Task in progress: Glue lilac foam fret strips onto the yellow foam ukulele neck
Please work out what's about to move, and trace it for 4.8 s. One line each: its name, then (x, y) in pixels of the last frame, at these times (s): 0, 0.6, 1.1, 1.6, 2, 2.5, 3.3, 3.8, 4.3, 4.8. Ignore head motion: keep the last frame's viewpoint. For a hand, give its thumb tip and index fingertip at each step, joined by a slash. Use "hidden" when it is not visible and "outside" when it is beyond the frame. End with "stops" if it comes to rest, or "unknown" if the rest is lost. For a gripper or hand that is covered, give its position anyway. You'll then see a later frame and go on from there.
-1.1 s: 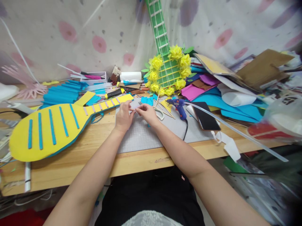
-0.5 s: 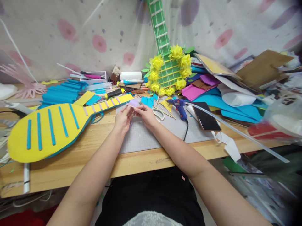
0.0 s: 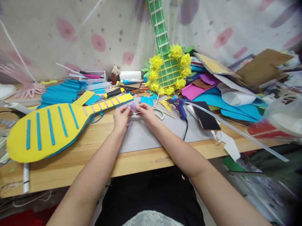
blue hot glue gun: (179, 105) (179, 105) (179, 105) (179, 105) (179, 105) (179, 105) (182, 99) (182, 96) (179, 90) (149, 100)
small lilac foam sheet: (133, 107) (133, 108) (133, 108) (135, 107) (135, 106) (127, 107) (127, 107) (127, 107) (129, 108) (130, 107)
left hand: (132, 106)/(131, 107) (132, 106)/(130, 107) (131, 107)/(131, 107) (135, 107)/(133, 108) (134, 107)/(133, 107) (126, 106)/(126, 106) (126, 106)/(126, 106) (127, 107)/(127, 107) stops
right hand: (135, 106)/(138, 108) (134, 107)/(138, 110) (134, 107)/(139, 107) (131, 111)/(141, 104) (134, 111)/(141, 103) (156, 112)/(160, 113) (175, 103)/(178, 106) (176, 102)/(180, 104) (172, 94)/(174, 99) (145, 106)/(152, 111)

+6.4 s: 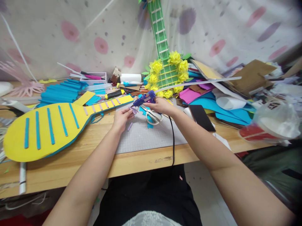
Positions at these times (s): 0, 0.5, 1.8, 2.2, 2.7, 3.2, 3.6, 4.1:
blue hot glue gun: (147, 98) (159, 95) (155, 100) (157, 100) (154, 99) (154, 100) (149, 105) (154, 97)
left hand: (134, 110)/(134, 109) (134, 108)/(132, 109) (132, 108)/(128, 110) (131, 108)/(128, 110) (130, 107)/(127, 109) (129, 105)/(126, 108) (130, 107)/(127, 109) (132, 109)/(130, 110)
right hand: (144, 104)/(151, 109) (154, 98)/(158, 105) (151, 103)/(151, 110) (151, 103)/(152, 110) (149, 103)/(150, 109) (149, 104)/(150, 109) (145, 112)/(150, 114) (145, 103)/(148, 102)

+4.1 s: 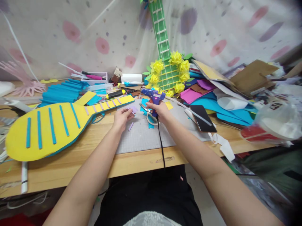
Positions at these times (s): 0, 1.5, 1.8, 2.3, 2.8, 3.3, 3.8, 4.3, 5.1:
blue hot glue gun: (155, 97) (170, 94) (149, 98) (144, 97) (144, 98) (143, 99) (143, 99) (146, 98) (154, 94)
thin lilac foam fret strip: hidden hidden hidden (135, 109) (134, 109) (134, 110) (134, 110) (133, 110) (129, 109)
right hand: (146, 103)/(149, 102) (164, 97)/(164, 101) (139, 108)/(144, 105) (137, 110)/(139, 105) (135, 109)/(139, 105) (135, 110)/(138, 107) (136, 110)/(139, 107) (138, 109)/(141, 105) (146, 100)/(149, 100)

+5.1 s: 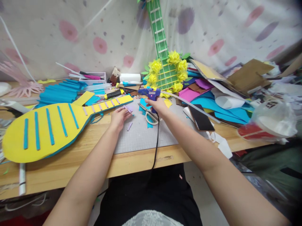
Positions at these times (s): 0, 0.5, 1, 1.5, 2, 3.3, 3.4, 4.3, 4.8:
blue hot glue gun: (152, 94) (178, 104) stops
small lilac foam sheet: (129, 109) (129, 108) (126, 107) (126, 106) (124, 103) (130, 107) (130, 107) (131, 108) (131, 116)
left hand: (128, 109)/(128, 108) (129, 108)/(127, 107) (124, 108)/(122, 107) (125, 108)/(121, 107) (123, 107)/(120, 106) (128, 109)/(124, 109) stops
right hand: (145, 100)/(148, 100) (173, 107)/(177, 105) (175, 114)/(183, 108) (150, 118)/(153, 114) (152, 113)/(154, 112) (140, 120)/(145, 121) (140, 120)/(145, 121) (140, 120)/(149, 120) (142, 116)/(150, 118)

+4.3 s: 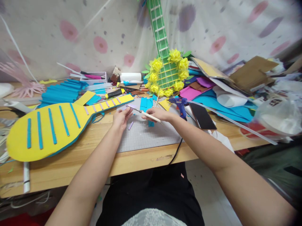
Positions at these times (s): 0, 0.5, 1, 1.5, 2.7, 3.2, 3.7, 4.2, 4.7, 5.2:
small lilac foam sheet: (132, 107) (132, 116) stops
left hand: (130, 108)/(123, 110) (131, 107)/(124, 108) (133, 109)/(125, 108) (135, 110)/(127, 107) (135, 108)/(128, 107) (133, 106)/(127, 106) (134, 106)/(127, 107) stops
right hand: (141, 118)/(150, 119) (143, 115)/(151, 117) (147, 116)/(151, 115) (146, 119)/(151, 116) (145, 118)/(149, 117) (144, 118)/(150, 115) (144, 118)/(149, 114) (145, 116)/(152, 115) (147, 113)/(152, 112) (141, 112)/(142, 108)

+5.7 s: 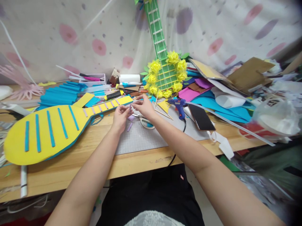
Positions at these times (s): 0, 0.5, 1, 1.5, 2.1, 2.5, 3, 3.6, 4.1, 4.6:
blue hot glue gun: (179, 105) (179, 105) (179, 105) (179, 105) (179, 104) (177, 94) (150, 99) (148, 100) (148, 98) (171, 92)
left hand: (131, 108)/(125, 109) (131, 107)/(124, 109) (128, 107)/(127, 105) (126, 109)/(125, 106) (127, 109)/(126, 107) (129, 110)/(128, 108) (131, 110)/(130, 108) stops
right hand: (132, 105)/(136, 100) (132, 106)/(136, 100) (144, 109)/(145, 110) (179, 115)/(186, 117) (176, 109)/(180, 107) (173, 101)/(176, 101) (147, 105)/(148, 105) (145, 106)/(147, 106) (145, 105)/(148, 104) (167, 96)/(168, 94)

